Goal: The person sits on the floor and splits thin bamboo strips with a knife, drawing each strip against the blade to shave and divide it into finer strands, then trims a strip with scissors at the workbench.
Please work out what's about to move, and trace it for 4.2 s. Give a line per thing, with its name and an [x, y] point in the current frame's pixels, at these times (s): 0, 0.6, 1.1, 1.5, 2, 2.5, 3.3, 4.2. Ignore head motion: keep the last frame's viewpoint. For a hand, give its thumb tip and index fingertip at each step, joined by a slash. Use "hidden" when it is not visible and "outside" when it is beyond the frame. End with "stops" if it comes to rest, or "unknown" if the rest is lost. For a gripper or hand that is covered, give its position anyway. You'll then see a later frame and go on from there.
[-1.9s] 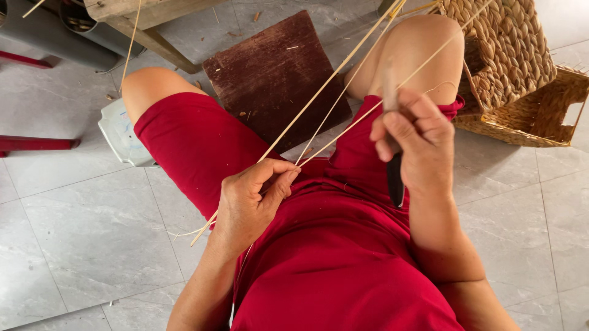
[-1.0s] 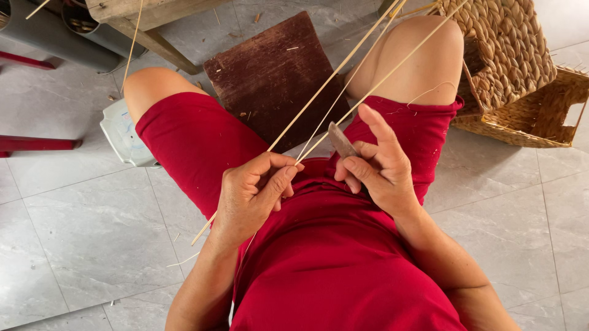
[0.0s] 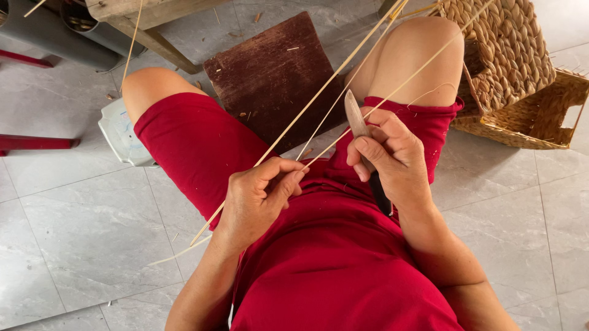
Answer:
black-handled knife: [366, 149] [371, 149] [389, 131] [340, 172] [335, 175] [339, 166] [337, 164] [345, 157]
right hand: [358, 137]/[356, 116] [371, 133]/[383, 89] [398, 111]/[416, 69] [347, 173]/[336, 144] [330, 172]/[320, 141] [335, 159]/[329, 141] [334, 156]/[328, 140] [338, 149]/[332, 129]

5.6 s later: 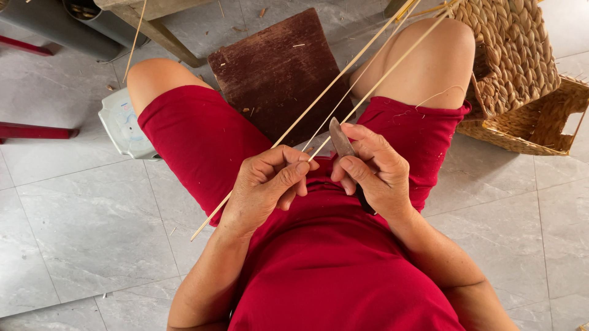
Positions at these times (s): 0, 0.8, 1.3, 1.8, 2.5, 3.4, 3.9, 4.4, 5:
black-handled knife: [350, 162] [367, 150] [378, 145] [379, 148] [368, 148] [355, 144] [415, 129] [479, 104] [378, 144]
thin bamboo strip: [375, 87] [387, 100] [390, 94] [391, 99] [386, 94] [385, 83] [402, 95] [413, 97] [352, 120]
left hand: [301, 161]/[312, 167] [305, 168]/[308, 165] [294, 175]/[297, 173] [295, 172]/[298, 170] [295, 168]/[297, 167] [293, 163]/[295, 160] [291, 167]/[293, 169] [257, 177]/[261, 176] [191, 210]/[199, 207]
right hand: [347, 162]/[352, 125] [357, 141]/[354, 114] [369, 127]/[363, 109] [369, 132]/[364, 112] [359, 135]/[353, 113] [356, 147]/[353, 110] [415, 113]/[433, 79] [490, 79]/[518, 49] [373, 125]/[360, 96]

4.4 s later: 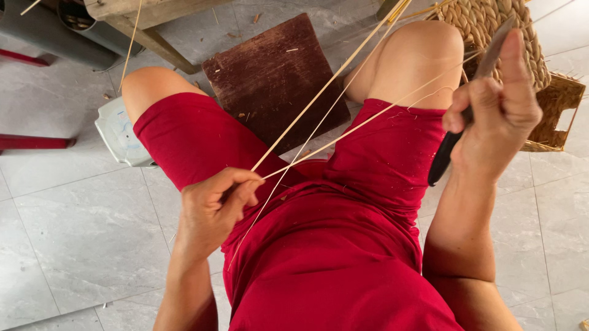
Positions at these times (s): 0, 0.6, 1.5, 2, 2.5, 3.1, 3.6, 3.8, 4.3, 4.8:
black-handled knife: [471, 103] [373, 145] [339, 126] outside outside outside outside outside [494, 16] [450, 153]
thin bamboo strip: [405, 97] [346, 121] [344, 71] outside outside outside outside stops
left hand: [253, 181]/[258, 180] [189, 216]/[197, 212] [252, 186]/[248, 152] [138, 155]/[146, 141] outside outside unknown
right hand: [481, 78]/[506, 48] [367, 126]/[353, 98] [332, 103]/[316, 93] outside outside outside outside outside outside [469, 109]/[471, 93]

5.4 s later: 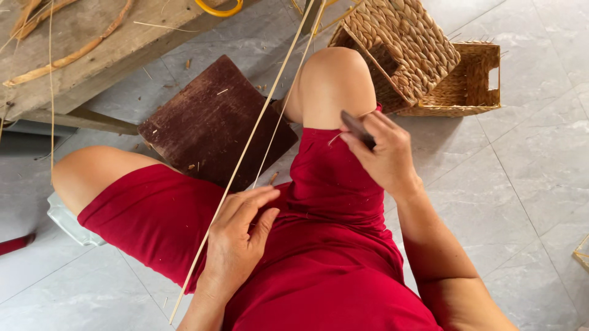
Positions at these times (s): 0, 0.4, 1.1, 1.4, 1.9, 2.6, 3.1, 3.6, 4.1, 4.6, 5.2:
black-handled knife: [361, 133] [443, 137] [346, 167] [428, 146] [357, 169] [321, 184] [304, 199] [307, 192] [289, 204] [310, 189] [319, 181]
thin bamboo strip: [281, 115] [279, 125] [321, 129] [379, 136] [319, 107] [318, 125] [311, 124] [311, 120] [302, 125] [313, 125] [317, 124]
left hand: [275, 209]/[272, 192] [257, 216]/[246, 192] [238, 240]/[252, 233] [228, 246]/[239, 245] [249, 218]/[260, 212] [241, 230]/[251, 228] [245, 228]/[263, 220] [236, 248]/[248, 242] [260, 228]/[258, 221] [247, 251]/[246, 234] [232, 248]/[239, 240]
right hand: [350, 134]/[357, 126] [445, 106]/[441, 95] [332, 139]/[318, 120] [452, 111]/[434, 96] [339, 122]/[329, 119] [303, 168]/[288, 153] [284, 189]/[274, 178] [287, 178]/[278, 165] [274, 201]/[266, 187] [292, 179]/[286, 164] [300, 164]/[295, 149]

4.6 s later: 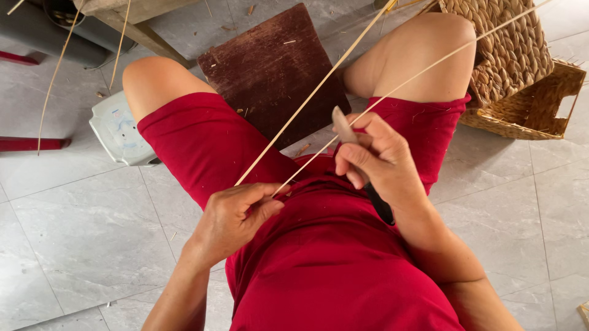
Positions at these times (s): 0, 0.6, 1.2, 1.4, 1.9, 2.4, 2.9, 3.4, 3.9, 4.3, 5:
black-handled knife: [359, 161] [370, 155] [393, 154] [423, 128] [408, 107] [333, 179] [332, 181] [337, 174] [342, 169] [343, 171] [350, 163]
thin bamboo strip: [387, 95] [388, 96] [409, 111] [401, 102] [380, 76] [354, 100] [360, 104] stops
left hand: [281, 204]/[284, 188] [262, 199]/[271, 193] [260, 200]/[268, 193] [255, 207]/[264, 200] [265, 207]/[275, 200] [282, 196]/[291, 185] [284, 199]/[290, 185] [271, 210]/[278, 193] [266, 216]/[272, 199] [266, 212]/[267, 185] [292, 188]/[295, 179]
right hand: [344, 146]/[341, 129] [357, 133]/[354, 117] [385, 135]/[382, 110] [428, 88]/[425, 63] [410, 56]/[397, 33] [316, 172]/[303, 148] [316, 172]/[305, 157] [324, 163]/[315, 154] [334, 153]/[326, 145] [329, 161]/[325, 156] [336, 151]/[331, 143]

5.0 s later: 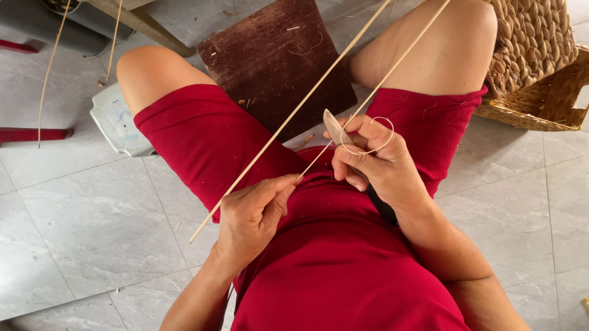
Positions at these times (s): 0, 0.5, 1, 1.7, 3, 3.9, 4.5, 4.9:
black-handled knife: [354, 159] [339, 169] [348, 160] [344, 160] [383, 148] [338, 175] [342, 182] [333, 182]
thin bamboo strip: [366, 101] [362, 97] [360, 100] [355, 99] [374, 102] [351, 96] [351, 98] [361, 97]
left hand: [294, 184]/[298, 175] [301, 176]/[303, 171] [287, 190]/[288, 184] [273, 200]/[272, 194] [283, 191]/[288, 189] [304, 179]/[304, 171] [295, 186]/[299, 175] [302, 182]/[301, 171]
right hand: [340, 146]/[335, 138] [326, 159]/[322, 150] [337, 147]/[331, 132] [334, 149]/[325, 130] [369, 118]/[356, 100] [326, 166]/[316, 148] [333, 178]/[314, 139] [321, 175]/[311, 161]

